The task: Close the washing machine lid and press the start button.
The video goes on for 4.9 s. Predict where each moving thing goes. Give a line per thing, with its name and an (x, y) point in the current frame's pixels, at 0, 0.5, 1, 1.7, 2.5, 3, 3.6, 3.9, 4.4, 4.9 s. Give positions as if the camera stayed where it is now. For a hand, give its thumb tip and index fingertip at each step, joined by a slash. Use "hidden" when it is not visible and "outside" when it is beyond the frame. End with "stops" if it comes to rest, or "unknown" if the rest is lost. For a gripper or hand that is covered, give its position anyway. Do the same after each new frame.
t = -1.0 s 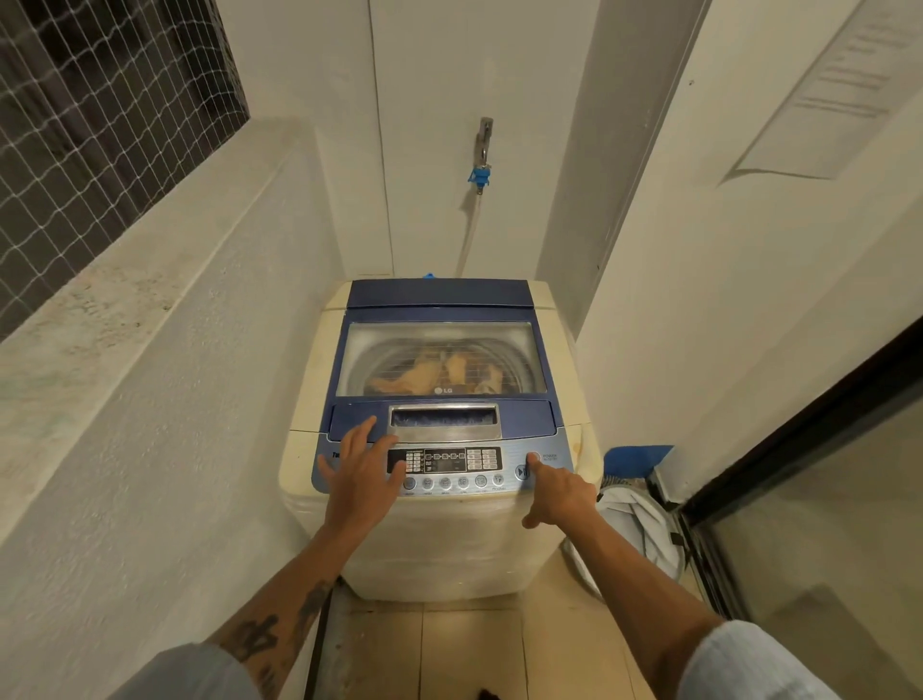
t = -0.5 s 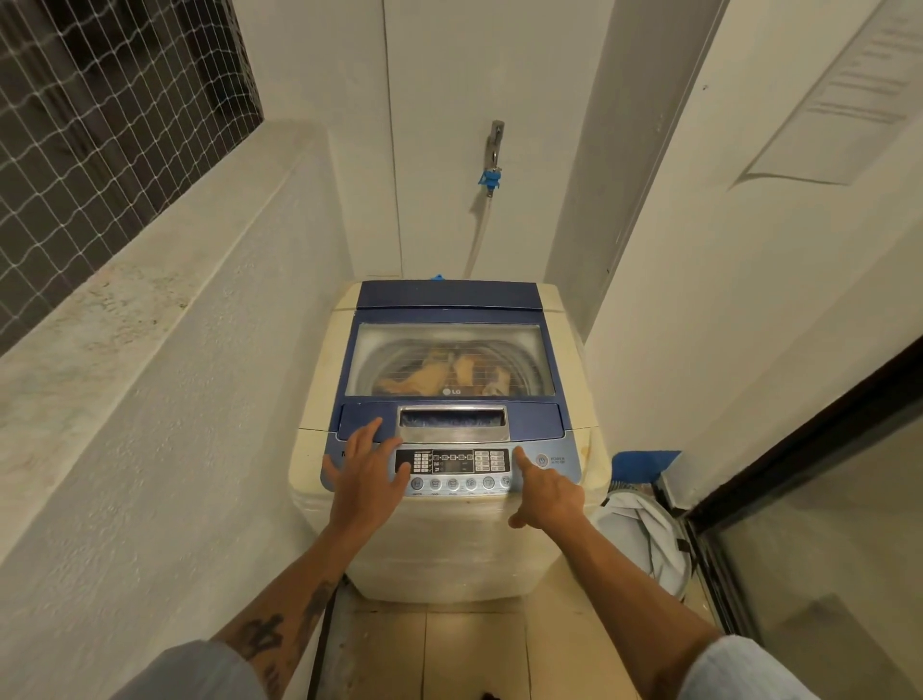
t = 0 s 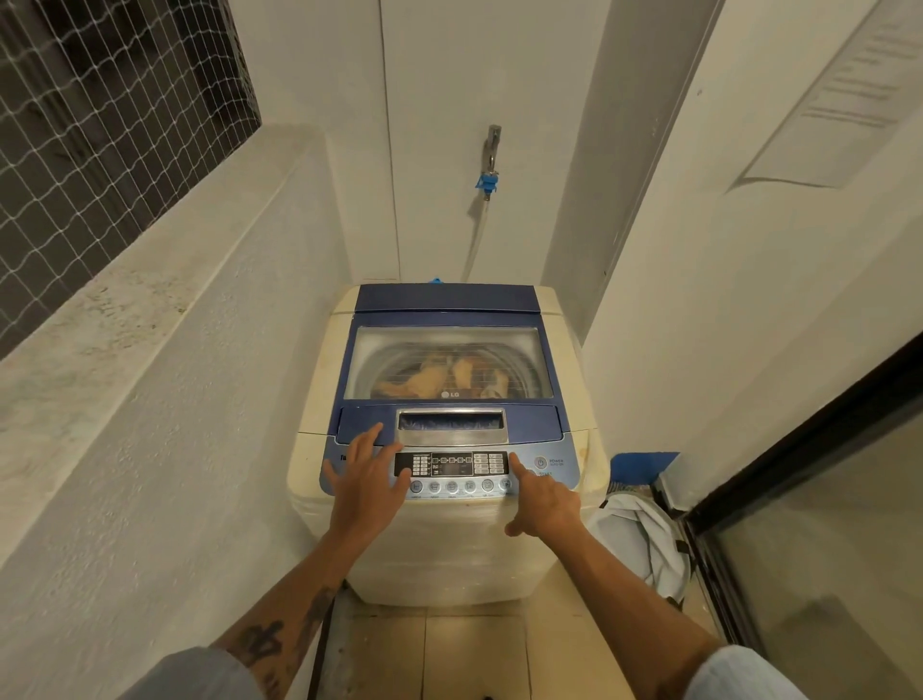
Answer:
left hand: (407, 473)/(398, 449) (400, 470)/(393, 447) (385, 476)/(375, 452) (392, 481)/(382, 456) (405, 477)/(395, 453) (409, 474)/(401, 452) (410, 475)/(403, 452) (410, 474)/(401, 452) (412, 481)/(405, 457) (402, 482)/(394, 459)
right hand: (506, 531)/(514, 450) (488, 533)/(495, 449) (455, 548)/(456, 462) (467, 550)/(470, 466) (483, 548)/(487, 467) (489, 546)/(496, 464) (506, 535)/(525, 449) (526, 537)/(546, 455) (525, 540)/(544, 454) (467, 541)/(475, 451)

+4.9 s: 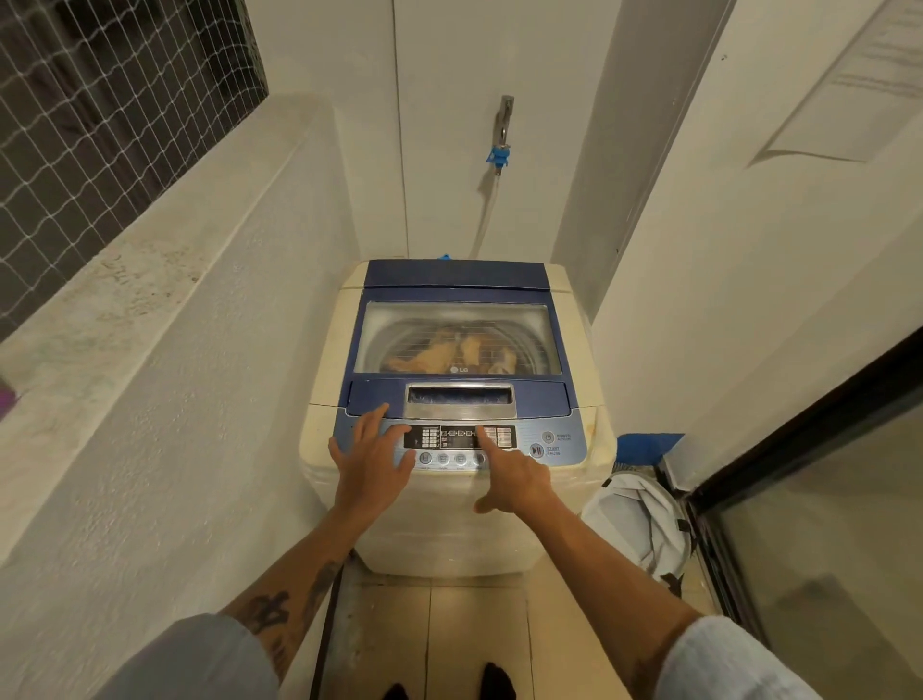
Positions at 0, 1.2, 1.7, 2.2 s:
left hand: (412, 453)/(404, 430) (398, 450)/(390, 427) (411, 458)/(403, 434) (386, 461)/(378, 438)
right hand: (475, 510)/(483, 424) (472, 528)/(487, 444) (537, 522)/(543, 440) (536, 525)/(545, 438)

